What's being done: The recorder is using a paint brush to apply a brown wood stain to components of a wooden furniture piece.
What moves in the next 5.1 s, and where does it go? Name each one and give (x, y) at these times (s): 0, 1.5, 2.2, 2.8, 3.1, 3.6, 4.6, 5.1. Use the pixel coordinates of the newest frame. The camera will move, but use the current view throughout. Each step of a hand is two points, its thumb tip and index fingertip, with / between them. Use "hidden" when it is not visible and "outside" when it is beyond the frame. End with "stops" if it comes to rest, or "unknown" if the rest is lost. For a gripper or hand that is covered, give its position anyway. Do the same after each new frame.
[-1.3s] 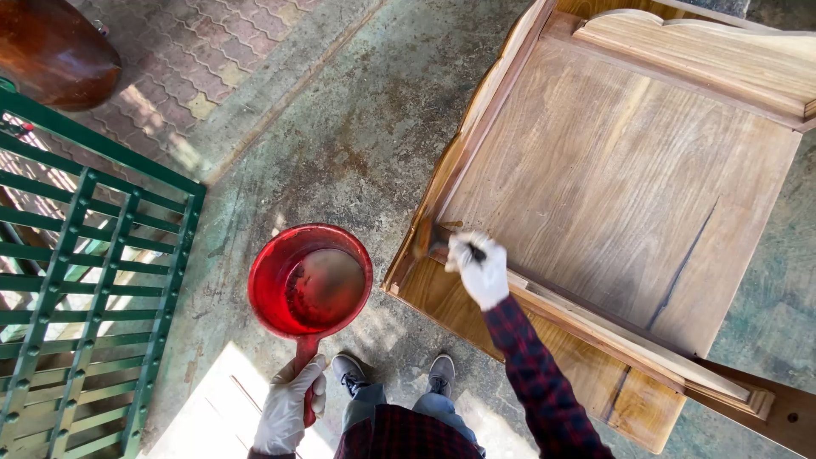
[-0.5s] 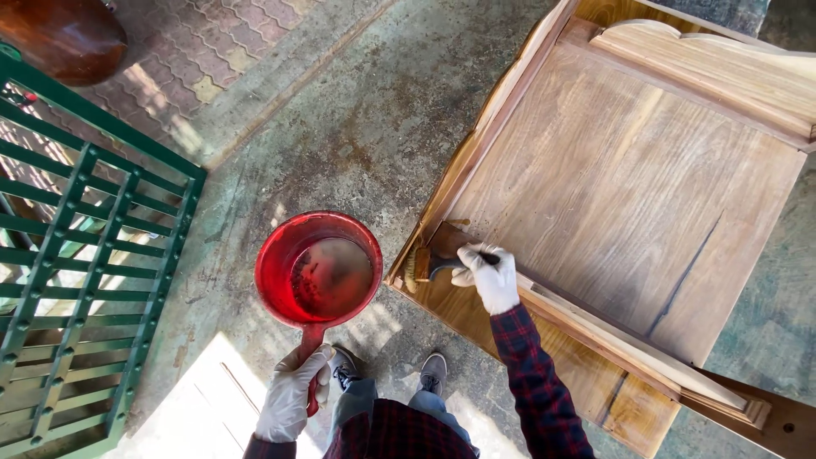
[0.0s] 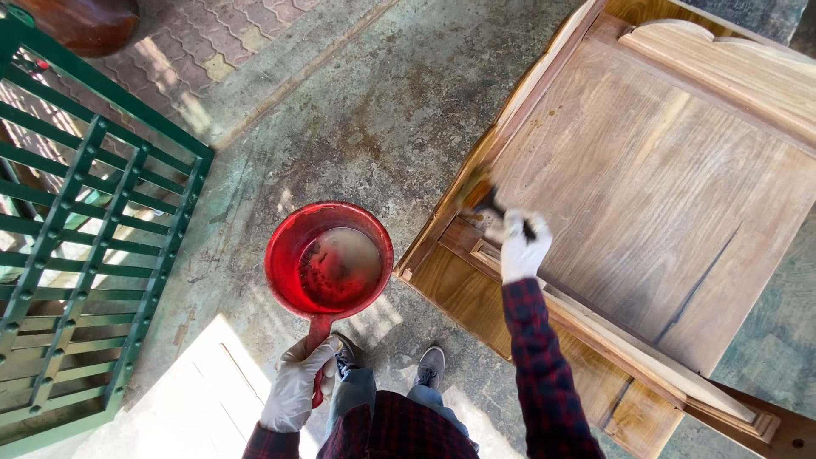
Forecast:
red plastic scoop with handle: (328, 264) (306, 254) (217, 201) (236, 193) (255, 177) (267, 141) (289, 171) (287, 179)
paint brush with black handle: (491, 204) (399, 304) (377, 269) (335, 271) (336, 231) (322, 220) (325, 228) (343, 238)
left hand: (332, 340)/(339, 343) (302, 336)/(307, 340) (197, 284)/(204, 288) (211, 267)/(213, 273) (218, 242)/(217, 250) (211, 183)/(210, 190) (233, 196)/(226, 198) (231, 203)/(224, 205)
right hand: (512, 216)/(510, 215) (408, 335)/(410, 327) (397, 292)/(400, 286) (334, 297)/(337, 293) (316, 277)/(315, 271) (295, 246)/(294, 241) (298, 248)/(301, 241) (313, 258)/(316, 246)

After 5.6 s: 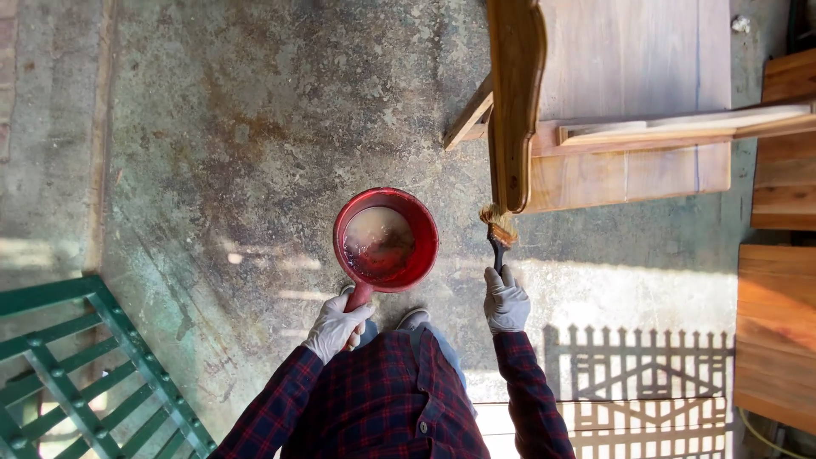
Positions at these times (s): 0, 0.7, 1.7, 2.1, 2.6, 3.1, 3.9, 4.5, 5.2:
red plastic scoop with handle: (385, 244) (402, 248) (425, 263) (501, 255) (485, 254) (486, 245) (465, 252) (463, 256) (448, 254)
paint brush with black handle: (498, 242) (555, 226) (621, 207) (573, 223) (663, 207) (600, 208) (590, 201) (533, 220) (516, 227)
left hand: (372, 306)/(364, 309) (393, 323)/(390, 327) (431, 321)/(427, 329) (497, 301)/(494, 305) (486, 299)/(482, 303) (485, 292)/(482, 296) (463, 300)/(460, 292) (468, 302)/(465, 305) (450, 302)/(448, 303)
right hand: (490, 279)/(488, 267) (568, 260)/(562, 250) (612, 248)/(619, 243) (575, 251)/(575, 244) (647, 238)/(648, 234) (621, 238)/(619, 221) (614, 226)/(601, 213) (559, 248)/(550, 236) (538, 259)/(531, 247)

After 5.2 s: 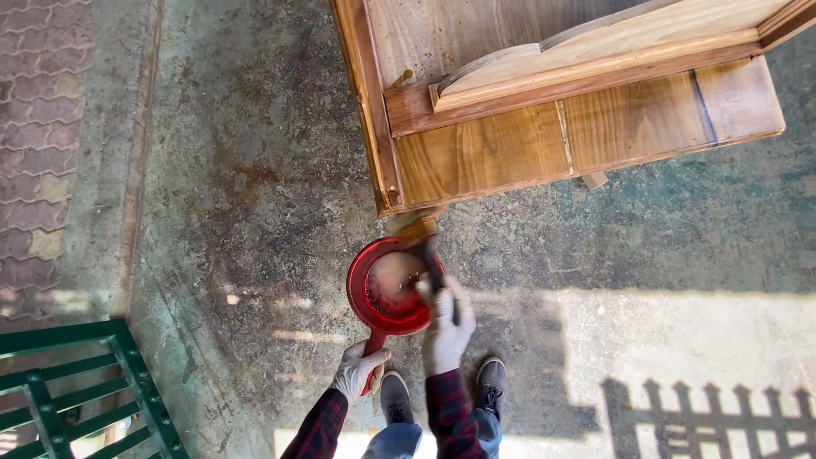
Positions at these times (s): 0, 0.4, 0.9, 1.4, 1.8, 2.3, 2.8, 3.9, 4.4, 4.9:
red plastic scoop with handle: (391, 291) (386, 285) (389, 274) (428, 268) (431, 281) (399, 287) (338, 276) (450, 298) (438, 298) (418, 295)
paint brush with black handle: (423, 247) (542, 228) (477, 218) (666, 216) (637, 210) (517, 227) (387, 257) (620, 176) (521, 181) (469, 187)
left hand: (387, 352)/(387, 355) (377, 348)/(378, 351) (385, 336)/(382, 340) (422, 327)/(421, 331) (425, 340)/(422, 344) (385, 348)/(384, 352) (324, 333)/(323, 338) (433, 358)/(428, 363) (433, 361)/(433, 364) (423, 359)/(423, 362)
right hand: (454, 293)/(452, 277) (551, 281)/(550, 265) (512, 253)/(511, 241) (685, 267)/(679, 256) (625, 253)/(628, 243) (526, 274)/(526, 261) (424, 293)/(421, 282) (597, 202)/(597, 194) (567, 173)/(563, 174) (444, 232)/(448, 206)

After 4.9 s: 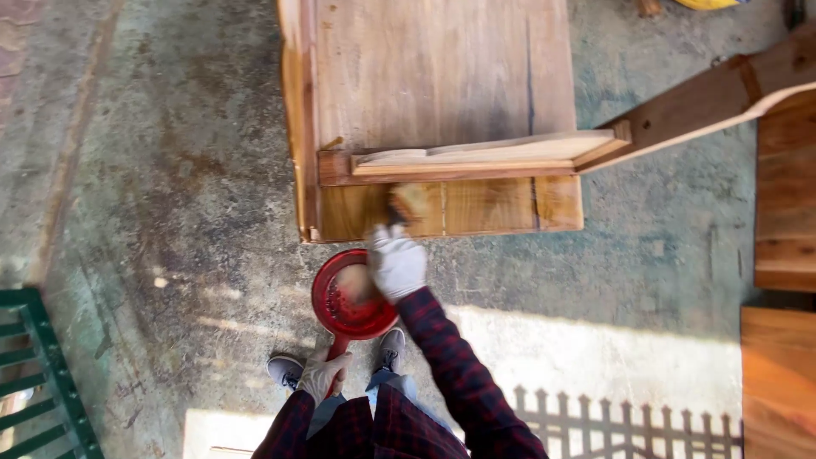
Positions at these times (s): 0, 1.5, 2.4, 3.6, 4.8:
red plastic scoop with handle: (352, 300) (398, 309) (390, 304) (385, 299) (326, 325)
paint brush with black handle: (399, 217) (388, 247) (577, 232) (521, 204) (529, 208)
left hand: (349, 356)/(349, 358) (396, 366)/(397, 368) (380, 361)/(378, 366) (371, 356)/(370, 359) (323, 387)/(322, 392)
right hand: (376, 250)/(381, 230) (425, 228)/(420, 229) (596, 240)/(593, 243) (549, 209)/(547, 207) (559, 242)/(546, 241)

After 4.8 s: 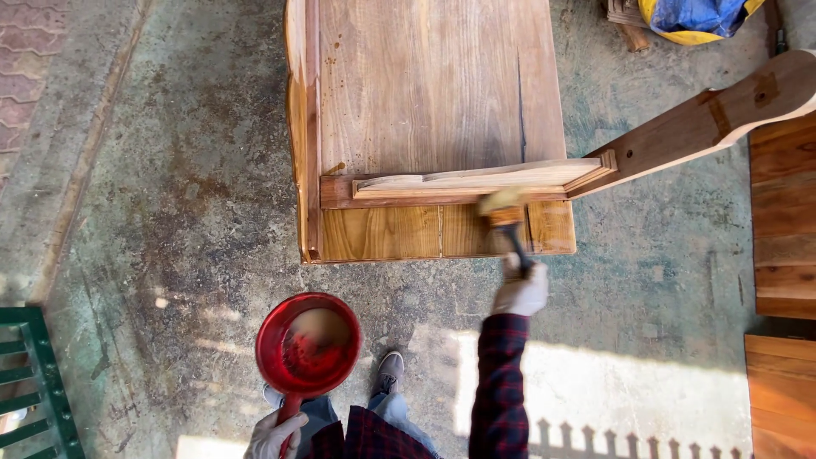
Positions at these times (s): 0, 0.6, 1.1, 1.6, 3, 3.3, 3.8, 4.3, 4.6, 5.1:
red plastic scoop with handle: (307, 349) (219, 328) (213, 250) (232, 190) (269, 167) (270, 170) (256, 135) (265, 116) (263, 119) (269, 112)
paint brush with black handle: (510, 228) (521, 230) (361, 225) (334, 142) (267, 171) (315, 193) (307, 191) (331, 169) (334, 226) (331, 221)
left hand: (305, 415)/(303, 420) (232, 399)/(233, 407) (193, 315)/(186, 330) (208, 246)/(205, 252) (213, 187)/(212, 191) (212, 182)/(209, 187) (199, 118)/(195, 116) (209, 97)/(206, 96) (210, 96)/(210, 97) (216, 89)/(215, 88)
right hand: (541, 263)/(528, 261) (549, 266)/(539, 267) (396, 234)/(395, 237) (347, 137)/(351, 150) (258, 196)/(269, 199) (288, 221)/(297, 226) (291, 156)/(298, 156) (290, 200)/(302, 206) (293, 205)/(305, 209) (281, 237)/(291, 241)

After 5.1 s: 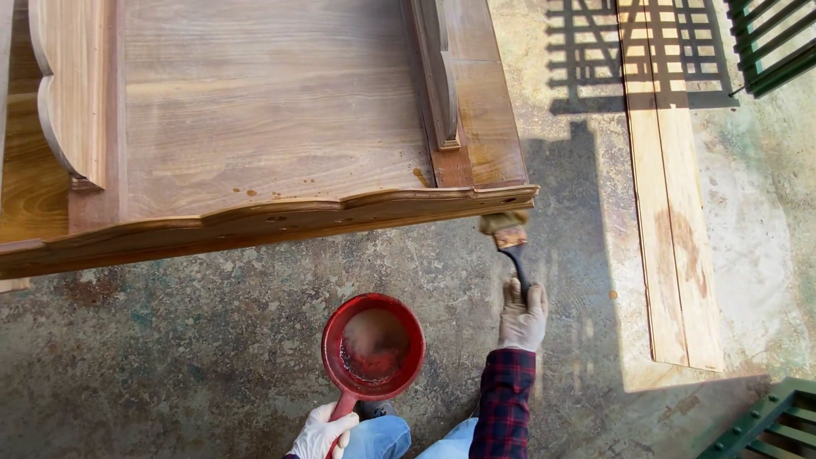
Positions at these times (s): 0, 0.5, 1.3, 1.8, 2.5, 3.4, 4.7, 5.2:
red plastic scoop with handle: (372, 351) (369, 353) (349, 337) (352, 337) (344, 333) (224, 325) (271, 320) (284, 321)
paint brush with black handle: (513, 247) (361, 289) (355, 267) (451, 242) (449, 241) (303, 252) (336, 271) (360, 268)
left hand: (355, 416)/(352, 420) (354, 415)/(350, 420) (342, 404)/(342, 407) (347, 407)/(348, 411) (361, 397)/(361, 402) (211, 393)/(210, 400) (253, 386)/(252, 390) (272, 389)/(269, 395)
right hand: (542, 291)/(540, 284) (403, 321)/(402, 305) (384, 326)/(385, 310) (453, 285)/(460, 272) (423, 283)/(424, 272) (306, 287)/(304, 277) (370, 309)/(369, 299) (394, 308)/(392, 299)

